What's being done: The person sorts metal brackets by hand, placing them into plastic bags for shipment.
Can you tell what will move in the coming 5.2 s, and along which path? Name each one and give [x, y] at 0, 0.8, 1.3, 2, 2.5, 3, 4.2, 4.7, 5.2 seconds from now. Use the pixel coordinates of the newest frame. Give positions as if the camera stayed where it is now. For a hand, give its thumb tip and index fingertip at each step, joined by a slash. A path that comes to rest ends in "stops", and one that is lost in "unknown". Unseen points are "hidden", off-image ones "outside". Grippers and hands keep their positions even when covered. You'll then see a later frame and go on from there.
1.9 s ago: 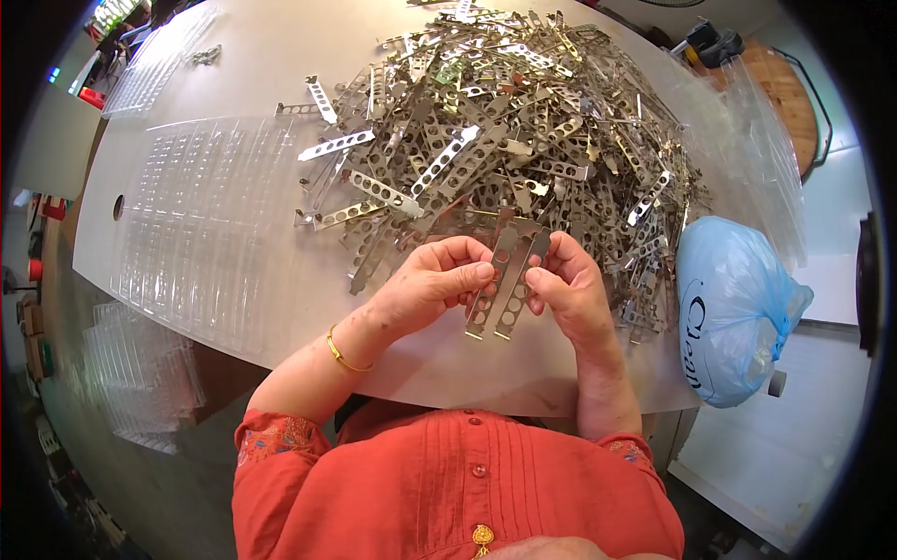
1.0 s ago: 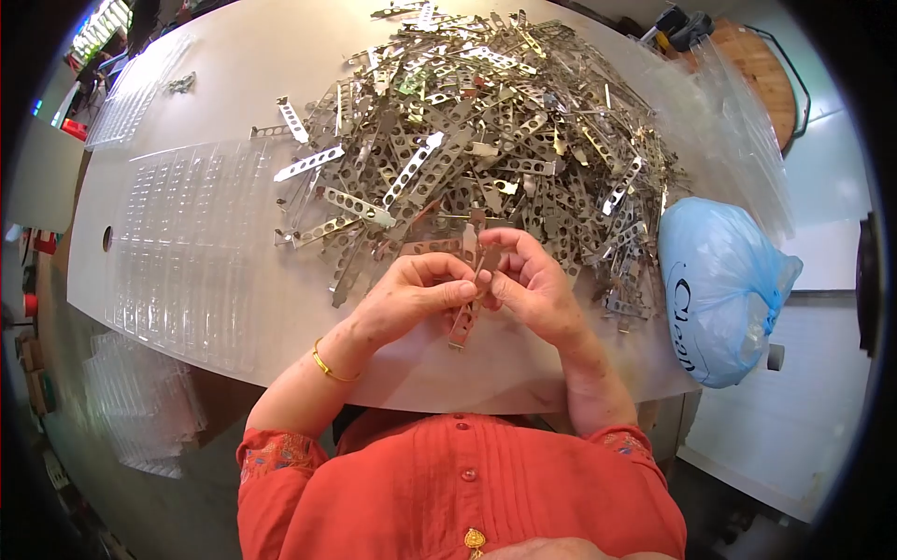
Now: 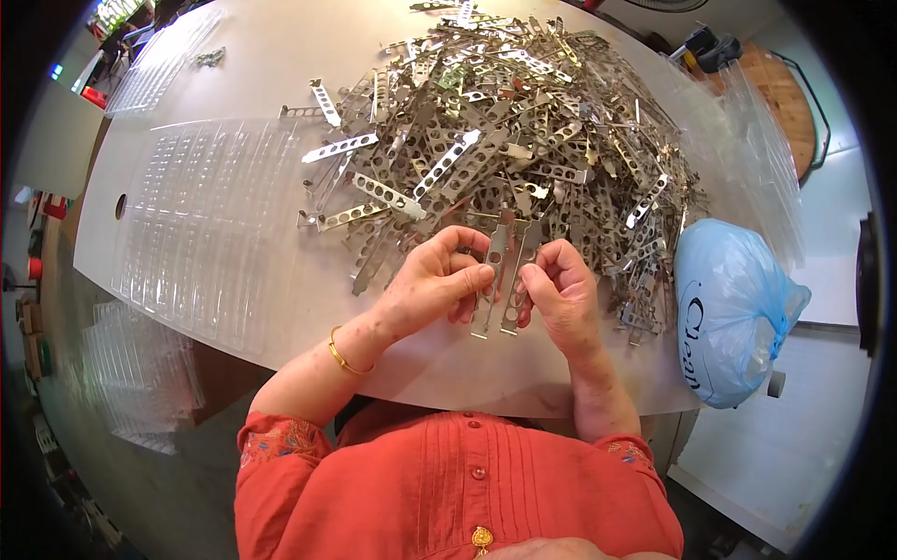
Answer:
perforated metal bracket: [520, 277] [509, 285] [509, 286] [519, 280] [499, 281] [518, 276] [512, 281] [501, 304] [495, 293]
left hand: [491, 268]/[487, 252] [492, 267]/[490, 268] [495, 268]/[493, 271] [490, 267]/[492, 273] [492, 270]/[490, 274] [488, 269]/[486, 228] [487, 276]/[482, 258] [493, 276]/[478, 268] [490, 275]/[486, 268]
right hand: [530, 267]/[536, 270] [515, 277]/[525, 280] [515, 278]/[524, 281] [523, 270]/[530, 274] [509, 280]/[510, 278] [524, 271]/[528, 277] [517, 278]/[523, 284] [512, 285]/[515, 292] [502, 288]/[510, 295]

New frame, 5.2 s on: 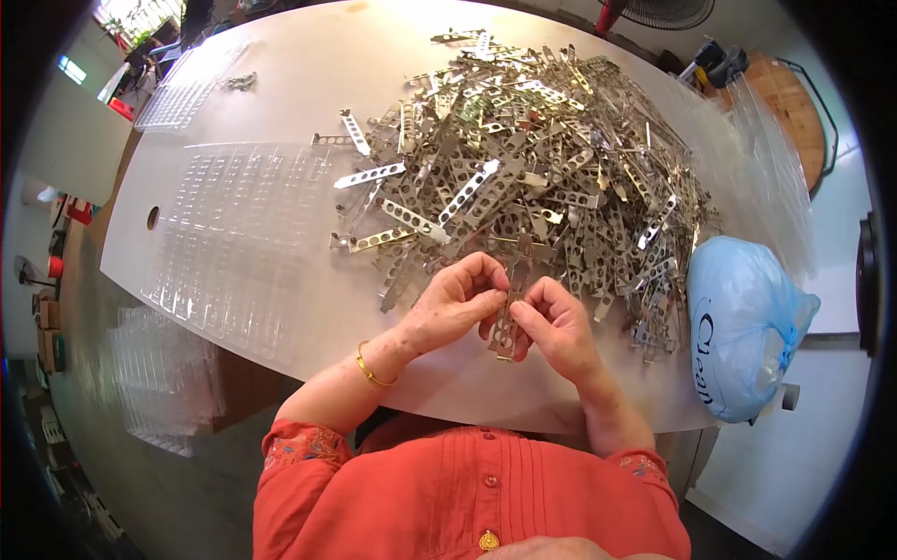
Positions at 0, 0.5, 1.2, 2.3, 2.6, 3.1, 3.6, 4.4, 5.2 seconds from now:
perforated metal bracket: [505, 308] [508, 314] [510, 301] [494, 298] [496, 304] [498, 305] [498, 311] [465, 279] [450, 260]
perforated metal bracket: [513, 311] [512, 317] [512, 304] [495, 300] [497, 306] [498, 307] [499, 313] [466, 281] [451, 261]
small clear plastic bag: hidden hidden hidden hidden [776, 360] [782, 388] [537, 334] [541, 295] [557, 276]
left hand: [508, 294]/[505, 288] [509, 298]/[503, 286] [508, 293]/[531, 291] [500, 281]/[502, 304] [503, 283]/[504, 307] [505, 287]/[504, 312] [506, 300]/[532, 312] [481, 262]/[487, 260] [473, 259]/[473, 253]
right hand: [519, 306]/[527, 313] [515, 308]/[517, 313] [511, 318]/[503, 312] [777, 384]/[790, 376] [773, 385]/[784, 381] [788, 413]/[791, 414] [544, 351]/[552, 353] [578, 318]/[588, 290] [603, 299]/[629, 275]

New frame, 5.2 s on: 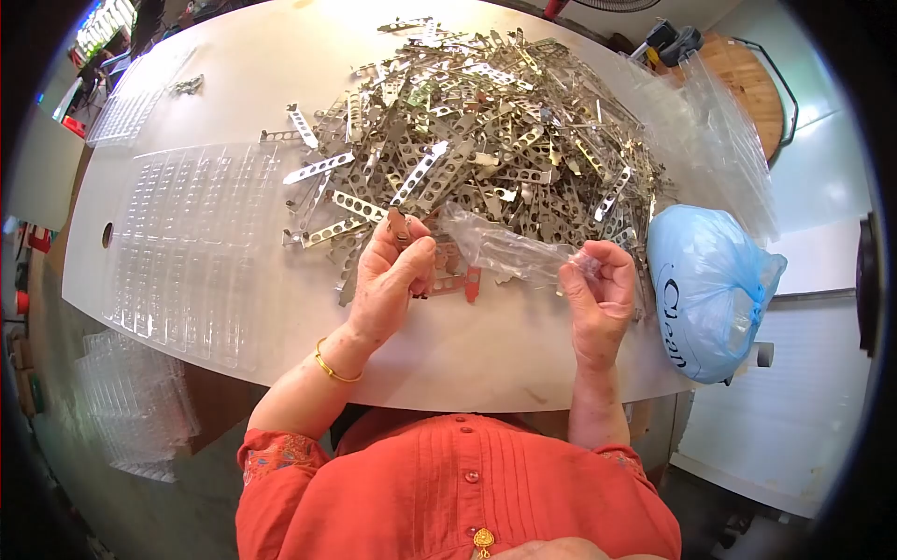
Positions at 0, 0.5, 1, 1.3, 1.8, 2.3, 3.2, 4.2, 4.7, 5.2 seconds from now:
perforated metal bracket: [405, 245] [417, 248] [418, 252] [422, 252] [419, 253] [407, 244] [400, 242] [404, 244] [413, 249] [423, 258]
perforated metal bracket: [406, 246] [418, 250] [419, 253] [423, 253] [420, 255] [408, 245] [402, 243] [405, 244] [416, 249] [426, 258]
small clear plastic bag: [516, 252] [506, 272] [501, 283] [503, 285] [500, 291] [505, 266] [498, 266] [513, 252] [508, 258] [515, 258]
left hand: [429, 241]/[428, 236] [441, 243]/[441, 242] [445, 245]/[446, 249] [445, 244]/[447, 250] [447, 248]/[447, 252] [431, 240]/[436, 237] [428, 241]/[427, 249] [429, 238]/[442, 234] [446, 255]/[454, 229] [458, 261]/[450, 271]
right hand: [565, 271]/[589, 246] [551, 295]/[574, 268] [547, 308]/[568, 283] [548, 311]/[570, 290] [543, 320]/[565, 298] [575, 288]/[578, 259] [559, 280]/[565, 278] [589, 259]/[587, 259] [581, 259]/[580, 259] [601, 254]/[597, 253]

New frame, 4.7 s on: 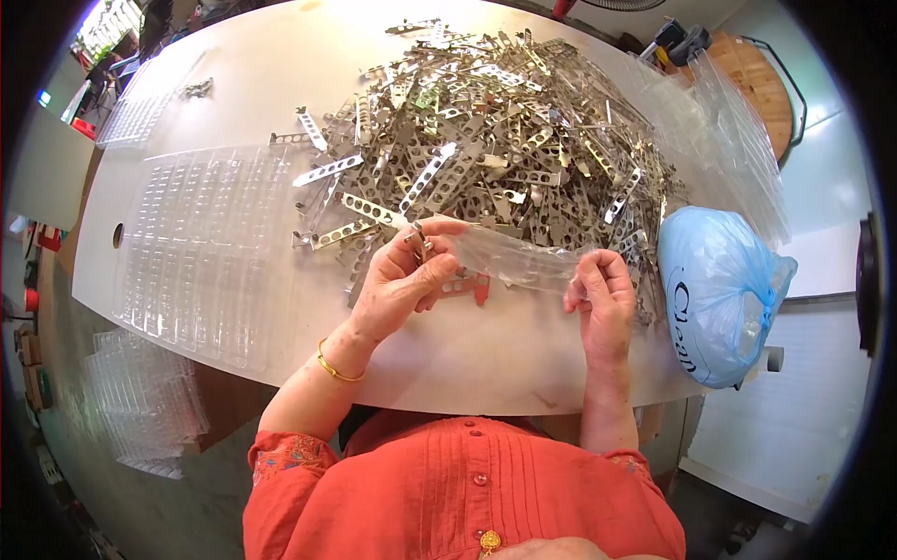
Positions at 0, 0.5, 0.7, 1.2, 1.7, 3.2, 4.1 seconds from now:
perforated metal bracket: [421, 252] [431, 261] [425, 258] [436, 267] [444, 280] [467, 300] [506, 296]
perforated metal bracket: [423, 252] [434, 261] [427, 258] [439, 267] [444, 280] [467, 300] [506, 296]
small clear plastic bag: [516, 260] [523, 261] [533, 256] [535, 250] [567, 231] [522, 268] [537, 282]
left hand: [453, 258]/[462, 232] [466, 264]/[458, 274] [461, 257]/[458, 268] [471, 270]/[467, 277] [457, 259]/[465, 271] [470, 300]/[481, 294] [481, 310]/[502, 276]
right hand: [590, 262]/[589, 262] [610, 257]/[606, 256] [621, 255]/[616, 255] [560, 248]/[545, 247] [591, 223]/[579, 230] [478, 308]/[478, 290] [479, 327]/[493, 306]

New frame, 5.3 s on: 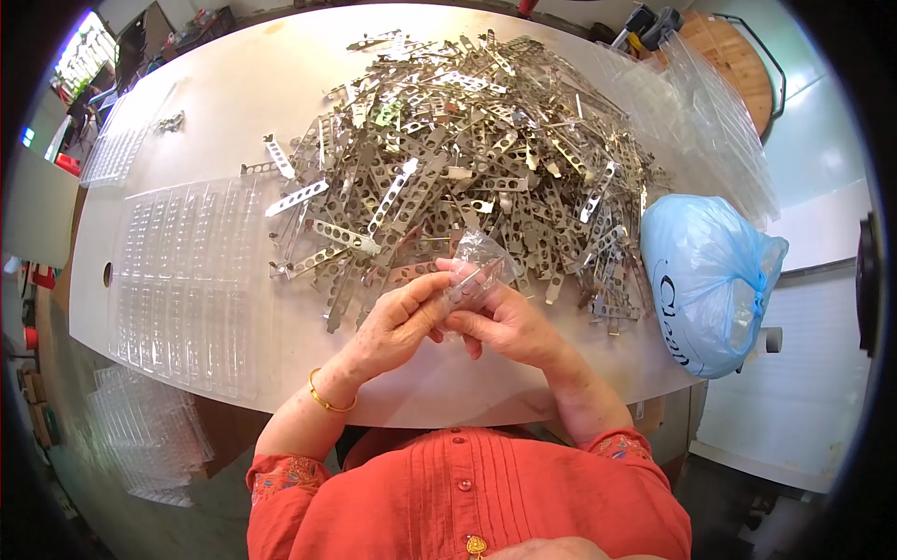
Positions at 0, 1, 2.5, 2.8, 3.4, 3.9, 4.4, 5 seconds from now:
perforated metal bracket: [468, 288] [475, 290] [474, 272] [469, 269] [465, 268] [462, 264] [469, 271] [474, 253]
perforated metal bracket: [468, 288] [475, 290] [474, 272] [469, 269] [465, 268] [462, 264] [469, 271] [474, 253]
small clear plastic bag: [479, 272] [472, 292] [475, 279] [470, 276] [463, 277] [463, 273] [467, 277] [472, 264]
left hand: [446, 304]/[459, 278] [436, 290]/[445, 284] [433, 296]/[431, 310] [420, 280]/[421, 296] [413, 276]/[417, 278] [405, 265]/[407, 264] [425, 277]/[422, 274] [429, 281]/[427, 273]
right hand: [452, 323]/[445, 264] [509, 269]/[501, 277] [526, 251]/[512, 257] [525, 254]/[512, 258] [519, 255]/[505, 264] [523, 251]/[508, 261] [501, 269]/[494, 272] [529, 251]/[515, 254]

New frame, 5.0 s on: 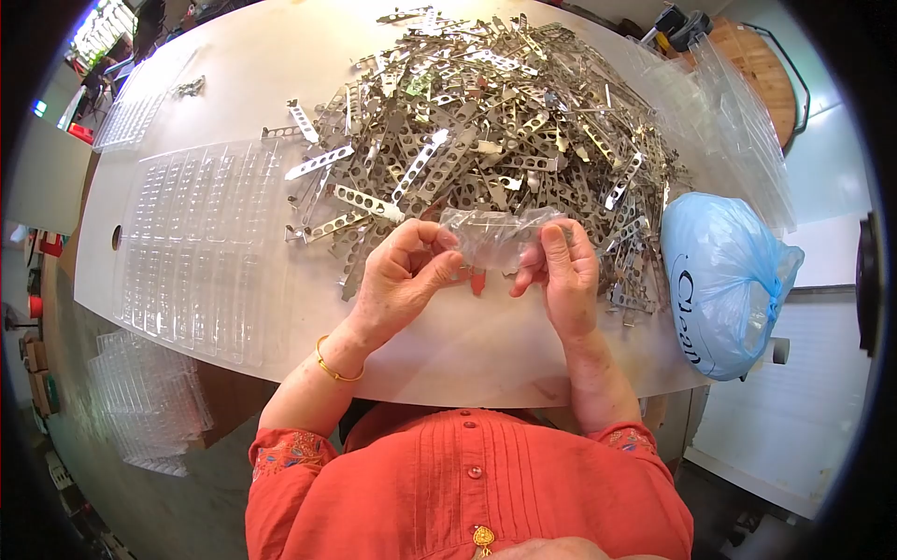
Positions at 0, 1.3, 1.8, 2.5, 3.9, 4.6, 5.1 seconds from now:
perforated metal bracket: [502, 227] [517, 265] [517, 265] [469, 257] [190, 213] [112, 261] [129, 261]
perforated metal bracket: [502, 227] [517, 265] [517, 265] [469, 257] [190, 213] [112, 261] [129, 261]
small clear plastic bag: [499, 238] [522, 254] [517, 265] [469, 264] [188, 216] [112, 261] [129, 261]
left hand: [454, 251]/[453, 243] [485, 289]/[483, 288] [453, 272]/[466, 259] [423, 292]/[425, 291] [183, 260]/[181, 249] [114, 284]/[113, 284] [123, 283]/[125, 284]
right hand: [558, 229]/[542, 232] [542, 276]/[537, 265] [557, 251]/[547, 253] [503, 237]/[494, 240] [424, 315]/[426, 303] [438, 307]/[442, 308] [443, 309]/[445, 308]

